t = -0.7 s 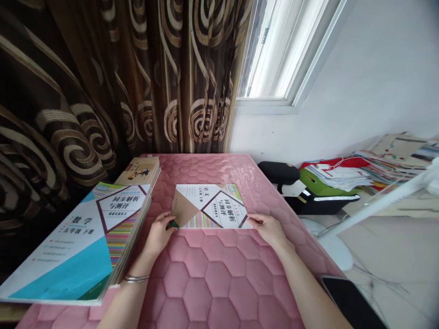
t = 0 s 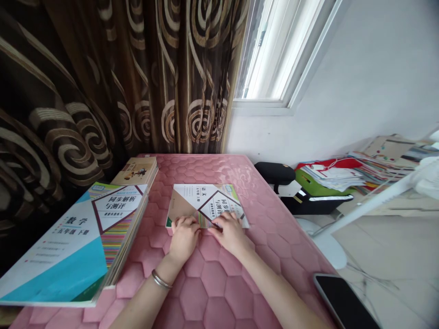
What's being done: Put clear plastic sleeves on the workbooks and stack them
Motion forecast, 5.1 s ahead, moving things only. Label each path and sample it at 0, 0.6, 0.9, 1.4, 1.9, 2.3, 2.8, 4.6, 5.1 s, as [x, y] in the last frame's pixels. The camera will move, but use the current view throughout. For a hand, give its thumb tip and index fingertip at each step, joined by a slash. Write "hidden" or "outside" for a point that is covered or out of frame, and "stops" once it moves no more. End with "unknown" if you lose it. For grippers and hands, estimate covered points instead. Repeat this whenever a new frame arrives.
left hand: [197, 229]/[201, 231] [173, 226]/[173, 224] [166, 226]/[171, 222] [156, 224]/[169, 222] [199, 232]/[204, 224] [194, 228]/[193, 225] [169, 226]/[173, 220] [175, 221]/[182, 213] [177, 223]/[182, 219]
right hand: [212, 228]/[214, 226] [232, 226]/[231, 222] [244, 226]/[238, 220] [253, 226]/[241, 222] [209, 229]/[213, 222] [212, 226]/[216, 223] [243, 226]/[236, 219] [229, 223]/[228, 223] [232, 221]/[230, 221]

